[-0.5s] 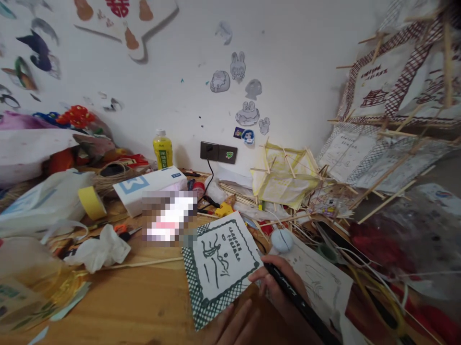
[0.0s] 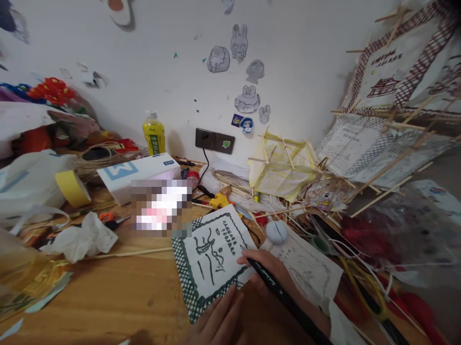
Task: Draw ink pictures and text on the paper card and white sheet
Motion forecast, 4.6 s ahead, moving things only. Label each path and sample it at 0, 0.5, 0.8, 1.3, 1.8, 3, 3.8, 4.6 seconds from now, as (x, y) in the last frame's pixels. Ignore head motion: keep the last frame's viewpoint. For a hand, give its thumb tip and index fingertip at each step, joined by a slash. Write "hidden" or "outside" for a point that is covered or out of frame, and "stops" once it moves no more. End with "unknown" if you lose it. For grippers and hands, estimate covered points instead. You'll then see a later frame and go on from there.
black marker pen: (282, 295) (292, 280) (296, 293) (302, 301) (303, 305) (297, 281) (290, 280) (291, 272)
right hand: (248, 272)/(240, 255) (255, 269)/(250, 263) (257, 283)/(253, 288) (255, 283)/(251, 291) (253, 297)/(251, 301) (257, 288)/(256, 293) (252, 284)/(256, 296) (255, 281)/(261, 292)

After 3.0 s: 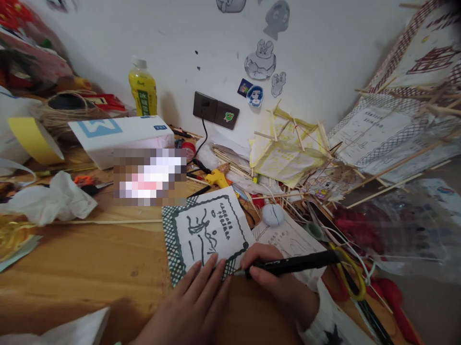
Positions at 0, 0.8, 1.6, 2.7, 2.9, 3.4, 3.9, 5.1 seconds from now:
black marker pen: (290, 265) (282, 263) (284, 256) (286, 258) (283, 261) (284, 258) (286, 253) (282, 259)
left hand: (202, 323)/(231, 283) outside/(228, 294) (201, 343)/(228, 293) outside/(232, 290) outside/(232, 289) outside/(233, 291) outside/(232, 291) (212, 340)/(233, 291)
right hand: (248, 269)/(246, 273) (243, 264)/(246, 275) (246, 261)/(251, 272) (249, 263)/(250, 274) (244, 266)/(247, 278) (250, 259)/(250, 272) (252, 254)/(250, 265) (245, 264)/(249, 278)

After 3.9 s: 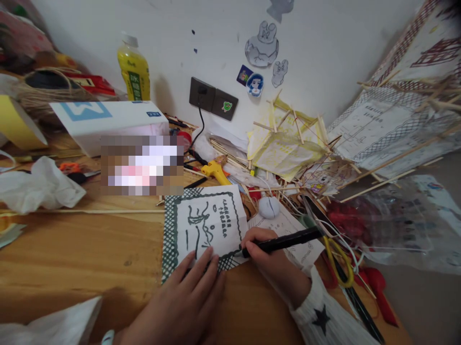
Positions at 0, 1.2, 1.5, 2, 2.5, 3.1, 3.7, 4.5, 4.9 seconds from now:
paper card with green drawing and lattice border: (205, 230) (204, 232) (203, 231) (204, 232) (204, 232) (199, 235) stops
black marker pen: (281, 242) (277, 249) (279, 244) (281, 239) (281, 233) (277, 246) (280, 241) (280, 232) (279, 242)
left hand: (223, 334)/(226, 279) (206, 324)/(228, 278) (215, 326)/(229, 279) (222, 327)/(229, 279) (222, 332)/(229, 281) stops
right hand: (247, 244)/(245, 254) (240, 254)/(243, 266) (245, 250)/(245, 261) (247, 243)/(248, 253) (253, 246)/(253, 254) (243, 252)/(245, 265) (249, 245)/(249, 256) (253, 247)/(255, 255) (246, 250)/(246, 260)

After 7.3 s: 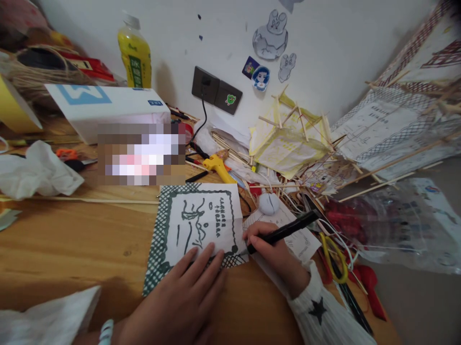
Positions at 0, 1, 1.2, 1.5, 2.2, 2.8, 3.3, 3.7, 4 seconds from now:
black marker pen: (280, 233) (280, 233) (279, 235) (281, 234) (282, 231) (282, 234) (282, 233) (289, 229) (282, 232)

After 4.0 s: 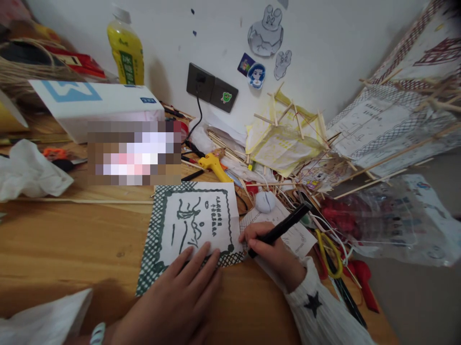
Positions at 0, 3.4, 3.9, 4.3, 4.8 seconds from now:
paper card with green drawing and lattice border: (192, 230) (222, 225) (220, 241) (220, 243) (224, 238)
black marker pen: (278, 230) hidden hidden (232, 213) (245, 195)
left hand: (217, 322)/(225, 277) (211, 215)/(209, 215) (195, 215)/(203, 201) (193, 213)/(204, 198) (190, 211)/(200, 204)

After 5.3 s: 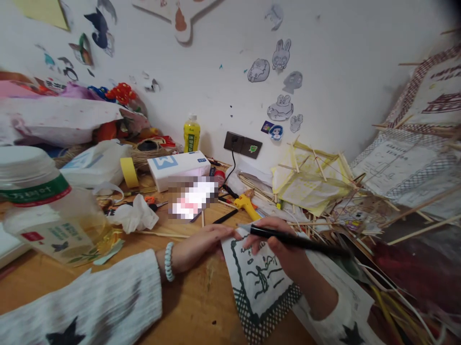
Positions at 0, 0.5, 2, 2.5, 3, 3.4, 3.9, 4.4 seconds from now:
paper card with green drawing and lattice border: (262, 281) (271, 274) (260, 287) stops
black marker pen: (295, 241) (257, 273) (281, 253) (261, 246) stops
left hand: (237, 229)/(242, 241) (246, 269)/(257, 266) (225, 250)/(239, 246) (227, 264)/(244, 251) (228, 267)/(245, 254) stops
right hand: (266, 240)/(252, 234) (228, 266)/(218, 247) (259, 262)/(243, 274) (234, 257)/(235, 268) (235, 259)/(237, 268) (235, 260)/(235, 268) (236, 260)/(239, 271) (234, 260)/(233, 265)

